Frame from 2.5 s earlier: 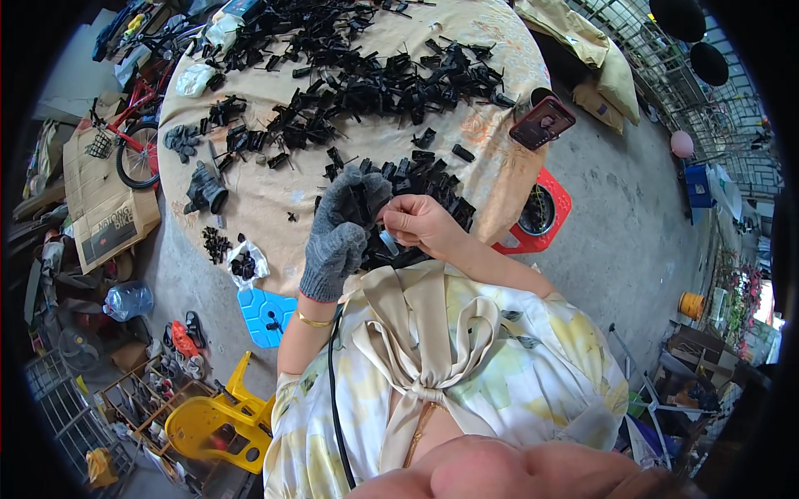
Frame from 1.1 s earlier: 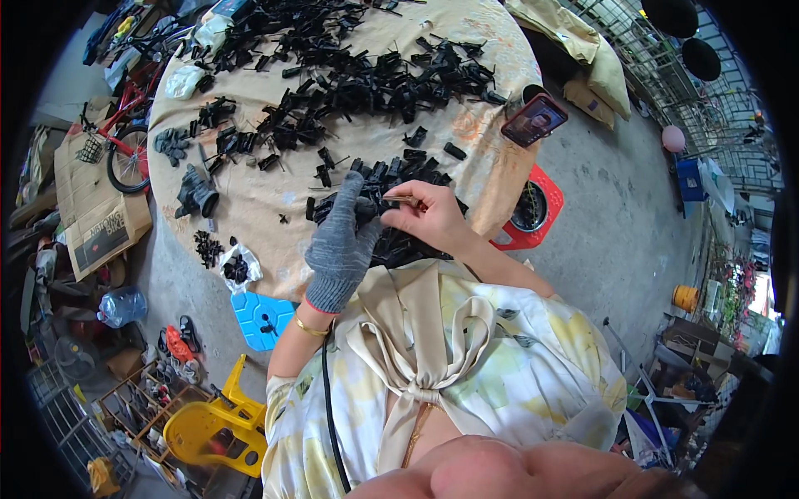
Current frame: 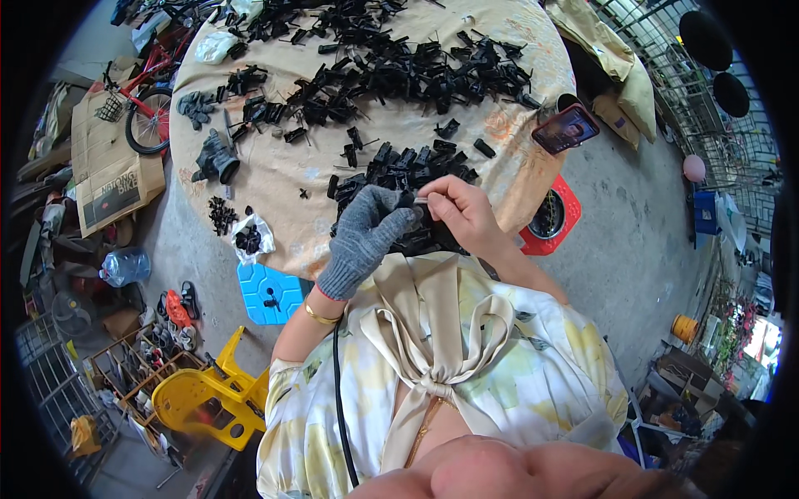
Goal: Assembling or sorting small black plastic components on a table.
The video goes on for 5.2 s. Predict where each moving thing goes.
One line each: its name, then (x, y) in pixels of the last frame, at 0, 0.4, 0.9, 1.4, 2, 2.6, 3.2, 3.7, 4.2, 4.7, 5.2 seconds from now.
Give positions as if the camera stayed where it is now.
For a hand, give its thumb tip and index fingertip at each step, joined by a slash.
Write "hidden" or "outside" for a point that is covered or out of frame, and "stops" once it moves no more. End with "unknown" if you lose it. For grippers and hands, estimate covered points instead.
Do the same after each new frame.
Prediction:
small metal trimming blade: (421, 201) (415, 207) (416, 211) (408, 216) (410, 197) (415, 195) (407, 204) (431, 210) (417, 209) (412, 206) (437, 197)
black plastic part: (406, 201) (400, 207) (410, 218) hidden hidden hidden hidden hidden hidden hidden hidden
black plastic part: (351, 156) (351, 156) (351, 156) (347, 152) (393, 192) (400, 194) (404, 208) hidden hidden hidden hidden
left hand: (407, 218)/(396, 212) (407, 218)/(397, 190) (414, 225)/(409, 203) (355, 153)/(335, 139) (387, 176)/(378, 150) (407, 208)/(399, 180) (400, 214)/(402, 194) (388, 210)/(396, 180) (414, 223)/(405, 184) (410, 222)/(403, 199) (370, 151)/(370, 128)
right hand: (422, 202)/(416, 198) (418, 209)/(415, 210) (417, 211)/(414, 216) (411, 218)/(414, 214) (401, 211)/(405, 194) (417, 195)/(417, 197) (409, 205)/(407, 210) (417, 218)/(422, 207) (421, 205)/(415, 206) (412, 210)/(406, 211) (439, 203)/(436, 199)

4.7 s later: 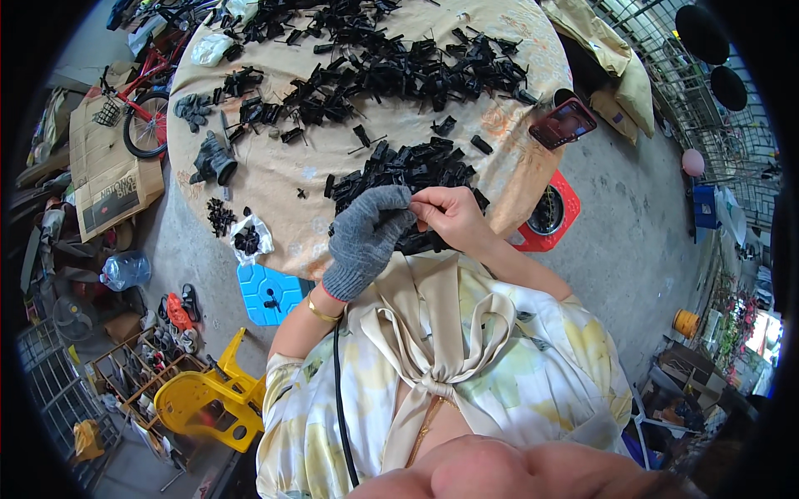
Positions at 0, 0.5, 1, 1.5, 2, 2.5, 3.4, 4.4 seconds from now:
small metal trimming blade: (411, 205) (436, 195) (444, 175) (420, 181) (414, 202) (411, 205) (422, 199) hidden
black plastic part: (362, 136) (363, 136) (363, 136) (413, 192) (403, 195) (404, 206) hidden hidden
left hand: (409, 220)/(401, 198) (369, 150)/(368, 127) (364, 155)/(361, 146) (400, 211)/(402, 194) (408, 211)/(401, 195) (405, 216)/(398, 192) (412, 221)/(411, 182) (402, 211)/(401, 189)
right hand: (411, 208)/(404, 210) (438, 202)/(435, 197) (439, 185)/(433, 175) (414, 195)/(408, 177) (427, 202)/(422, 200) (417, 207)/(409, 209) (412, 212)/(418, 197) (423, 177)/(424, 174)

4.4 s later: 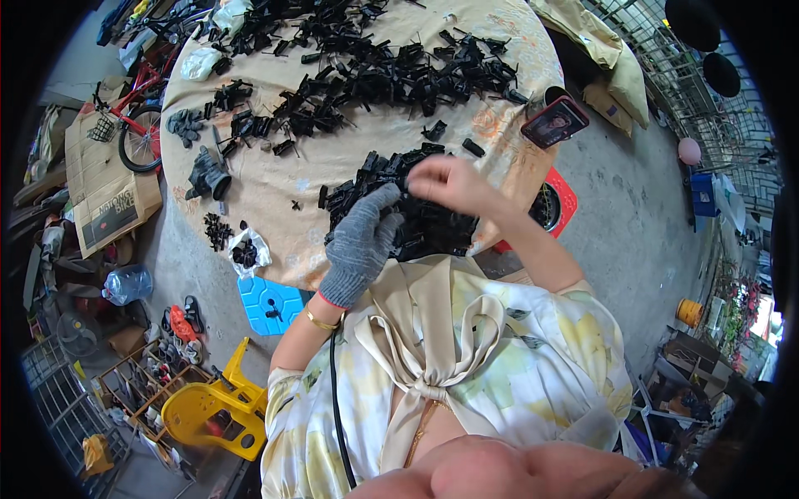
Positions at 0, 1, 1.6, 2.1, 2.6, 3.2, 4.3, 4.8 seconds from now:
small metal trimming blade: hidden hidden (411, 159) (419, 189) (405, 195) (391, 209) (409, 208) (400, 213)
black plastic part: hidden (440, 102) (400, 164) (397, 208) (390, 202) (380, 212) hidden hidden
left hand: (393, 221)/(391, 199) (392, 237)/(399, 202) (391, 177)/(378, 140) (373, 227)/(392, 206) (392, 222)/(384, 201) (389, 222)/(380, 197) (406, 232)/(398, 194) (397, 224)/(389, 199)
right hand: (413, 185)/(414, 182) (441, 103)/(451, 103) (411, 162)/(411, 159) (409, 211)/(402, 191) (408, 198)/(405, 197) (398, 210)/(397, 214) (397, 221)/(402, 212) (402, 214)/(396, 218)

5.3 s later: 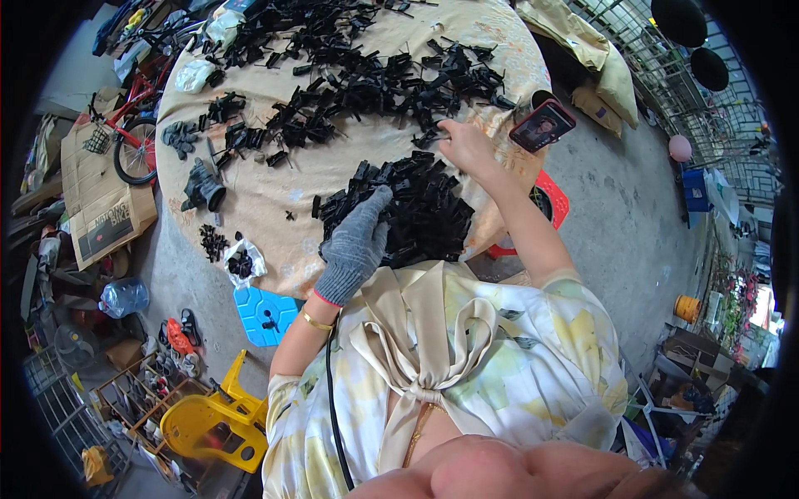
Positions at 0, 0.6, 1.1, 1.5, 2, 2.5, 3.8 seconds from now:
small metal trimming blade: (441, 137) (415, 162) (387, 189) (388, 195) (378, 213) (387, 207) (383, 219)
black plastic part: hidden (439, 134) (372, 193) (368, 196) (365, 215) hidden hidden
left hand: (379, 225)/(383, 196) (383, 242)/(391, 206) (396, 215)/(363, 163) (380, 211)/(362, 175) (381, 223)/(369, 199) (386, 228)/(370, 184) (380, 230)/(372, 204)
right hand: (439, 142)/(437, 132) (449, 136)/(452, 132) (381, 199)/(380, 186) (395, 193)/(385, 194) (383, 211)/(379, 218) (382, 226)/(381, 208) (389, 218)/(390, 221)

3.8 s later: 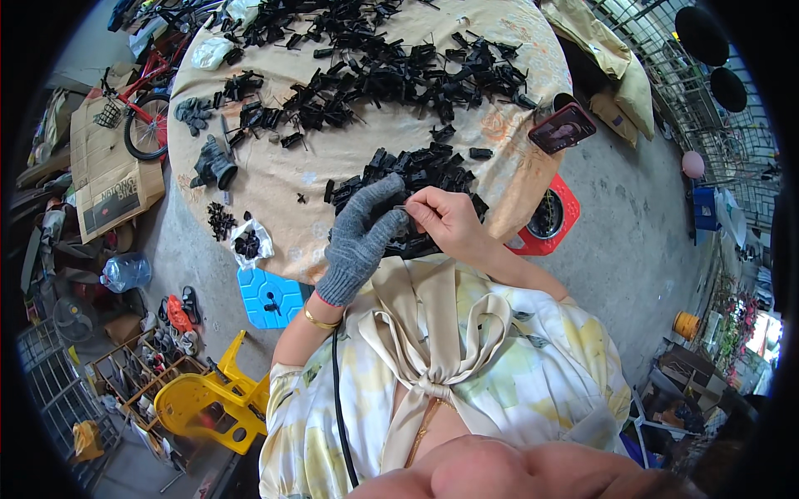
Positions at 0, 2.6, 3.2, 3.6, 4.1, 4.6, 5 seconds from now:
small metal trimming blade: (401, 207) hidden (391, 203) (393, 205) (400, 205) (425, 193) (415, 203)
left hand: (398, 219)/(391, 191) (386, 217)/(402, 197) (394, 212)/(384, 180) (393, 217)/(383, 188) (396, 219)/(389, 192) (387, 225)/(359, 178) (392, 239)/(403, 216)
right hand: (408, 207)/(407, 210) (409, 217)/(393, 206) (398, 200)/(393, 199) (398, 208)/(393, 211) (402, 211)/(400, 209) (413, 202)/(415, 193) (413, 213)/(407, 207)

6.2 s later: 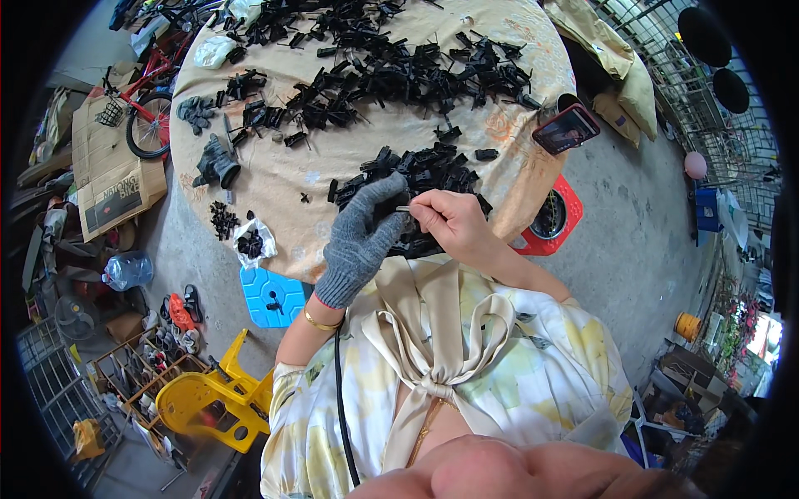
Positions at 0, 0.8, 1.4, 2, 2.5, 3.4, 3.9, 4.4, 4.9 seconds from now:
small metal trimming blade: (403, 208) hidden hidden (398, 193) (397, 204) (401, 202) (400, 205) (426, 112) (407, 127)
black plastic part: hidden (449, 104) (409, 173) (384, 193) (392, 208) hidden hidden hidden hidden
black plastic part: hidden hidden hidden hidden hidden hidden hidden (426, 104) (398, 119)
left hand: (398, 216)/(390, 189) (406, 225)/(410, 203) (380, 198)/(399, 177) (394, 209)/(387, 196) (387, 216)/(383, 192) (412, 222)/(401, 184) (402, 218)/(395, 196) (382, 208)/(383, 189) (401, 211)/(380, 161)
right hand: (412, 211)/(413, 210) (438, 109)/(456, 107) (421, 173)/(415, 166) (406, 194)/(404, 192) (399, 205)/(397, 210) (401, 204)/(406, 201) (401, 207)/(397, 212) (428, 120)/(425, 109) (408, 135)/(403, 125)

